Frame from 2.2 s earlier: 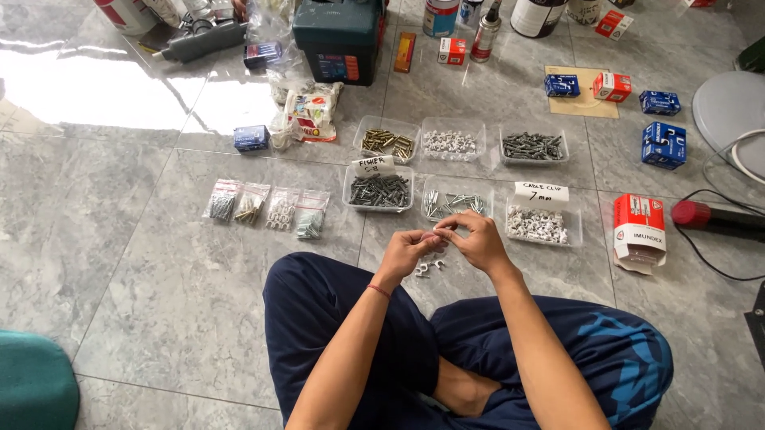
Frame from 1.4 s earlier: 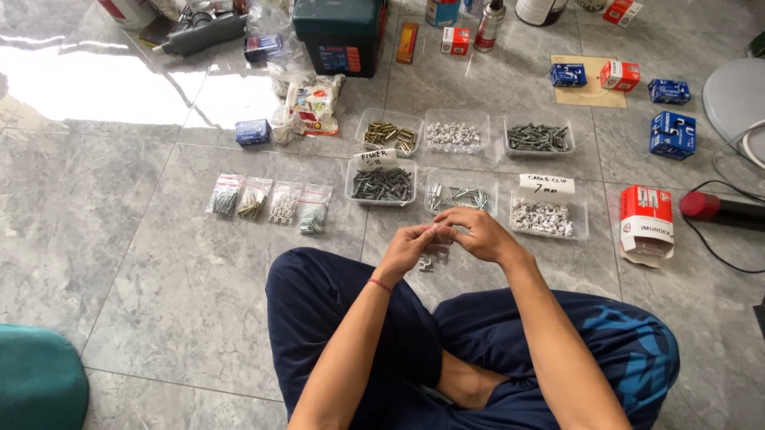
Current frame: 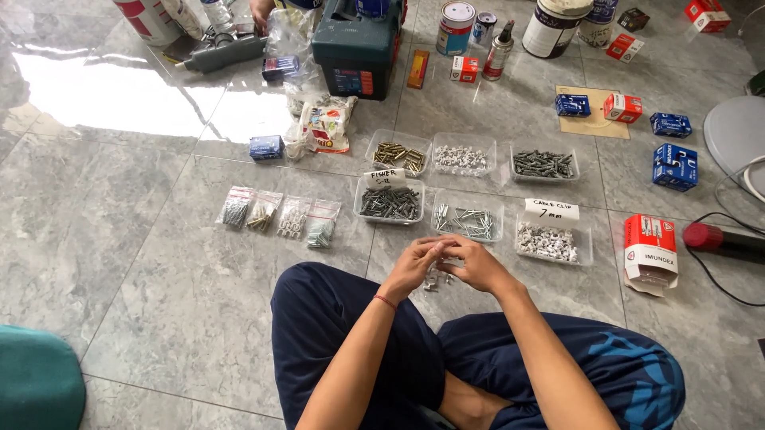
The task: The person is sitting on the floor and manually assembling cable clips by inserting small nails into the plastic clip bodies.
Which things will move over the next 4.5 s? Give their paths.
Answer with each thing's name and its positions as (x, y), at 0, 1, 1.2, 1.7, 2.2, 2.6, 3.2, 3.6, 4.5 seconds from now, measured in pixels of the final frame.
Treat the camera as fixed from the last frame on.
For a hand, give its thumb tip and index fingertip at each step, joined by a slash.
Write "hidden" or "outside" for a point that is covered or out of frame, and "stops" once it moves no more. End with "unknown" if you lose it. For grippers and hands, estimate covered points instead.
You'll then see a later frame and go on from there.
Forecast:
left hand: (445, 243)/(454, 245) (445, 264)/(442, 258) (444, 265)/(440, 259) (443, 266)/(437, 261) (445, 264)/(439, 251) (444, 263)/(439, 251) (440, 259)/(437, 251) (445, 264)/(441, 251) (440, 255)/(438, 248)
right hand: (435, 271)/(442, 267) (454, 256)/(455, 252) (453, 256)/(455, 252) (451, 258)/(453, 252) (450, 254)/(454, 243) (451, 254)/(451, 244) (451, 254)/(451, 247) (446, 254)/(443, 250) (450, 257)/(446, 244)

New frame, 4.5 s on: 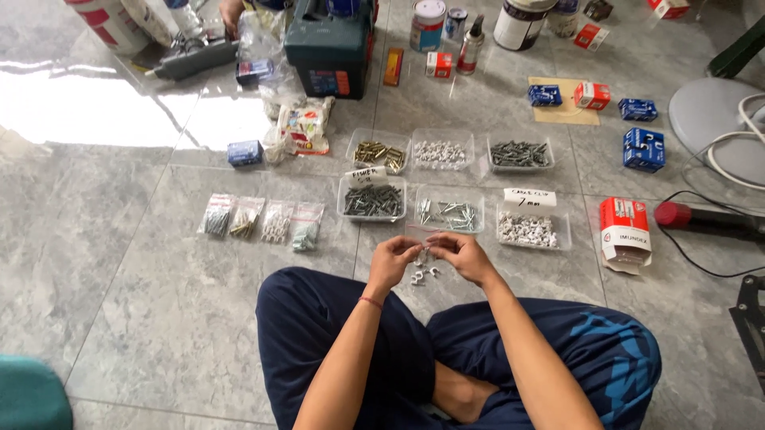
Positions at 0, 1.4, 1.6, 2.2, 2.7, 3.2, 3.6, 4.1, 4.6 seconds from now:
right hand: (430, 251)/(426, 239) (424, 262)/(422, 254) (426, 259)/(423, 253) (451, 227)/(426, 245) (426, 256)/(423, 250) (425, 264)/(421, 254) (425, 266)/(422, 257) (424, 269)/(423, 261) (421, 271)/(418, 263)

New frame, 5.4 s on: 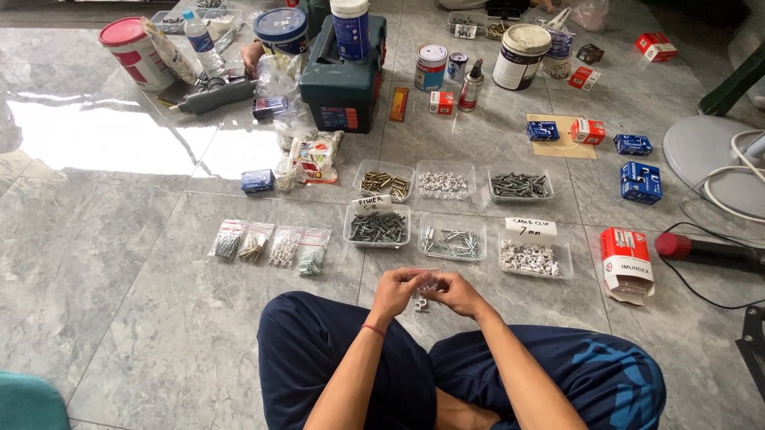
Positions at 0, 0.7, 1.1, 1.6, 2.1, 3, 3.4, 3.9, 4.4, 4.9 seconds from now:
small clear zip bag: (427, 283) (427, 283) (424, 279) (416, 272) (415, 271) (415, 274) (416, 274) (416, 275) (415, 279) (417, 283)
left hand: (431, 277)/(428, 274) (432, 276)/(432, 273) (426, 270)/(428, 269) (414, 263)/(418, 261) (415, 264)/(418, 262) (416, 264)/(419, 264) (417, 267)/(420, 266) stops
right hand: (423, 296)/(422, 291) (423, 298)/(423, 292) (422, 295)/(424, 293) (429, 306)/(430, 288) (427, 310)/(427, 301) (422, 308)/(420, 296) (430, 303)/(428, 298) (429, 301)/(431, 299) (434, 284)/(435, 278) (449, 275)/(441, 267)

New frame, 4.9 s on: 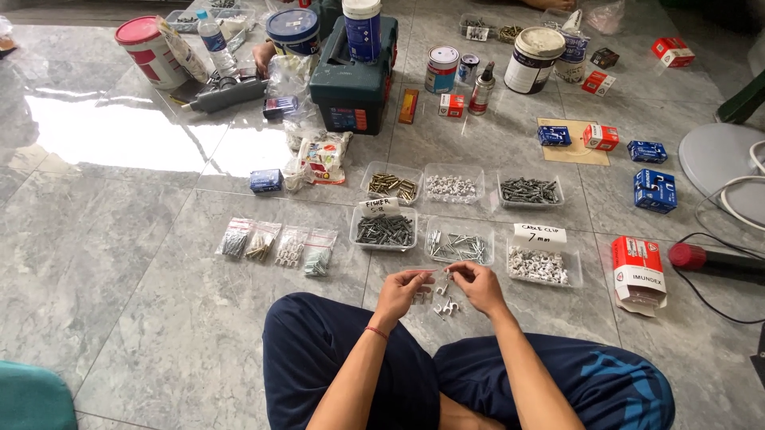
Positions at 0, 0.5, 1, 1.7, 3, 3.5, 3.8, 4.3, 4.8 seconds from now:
left hand: (424, 272)/(429, 272) (442, 287)/(440, 286) (442, 291)/(439, 285) (442, 291)/(440, 287) (435, 283)/(443, 282) (437, 280)/(447, 277) (432, 280)/(443, 279) (430, 281)/(440, 277) (432, 278)/(441, 272)
right hand: (455, 277)/(448, 269) (451, 271)/(450, 263) (441, 279)/(440, 273) (435, 284)/(434, 282) (433, 288)/(433, 288) (429, 292)/(433, 294) (426, 302)/(428, 294) (428, 306)/(423, 294) (429, 303)/(421, 291)

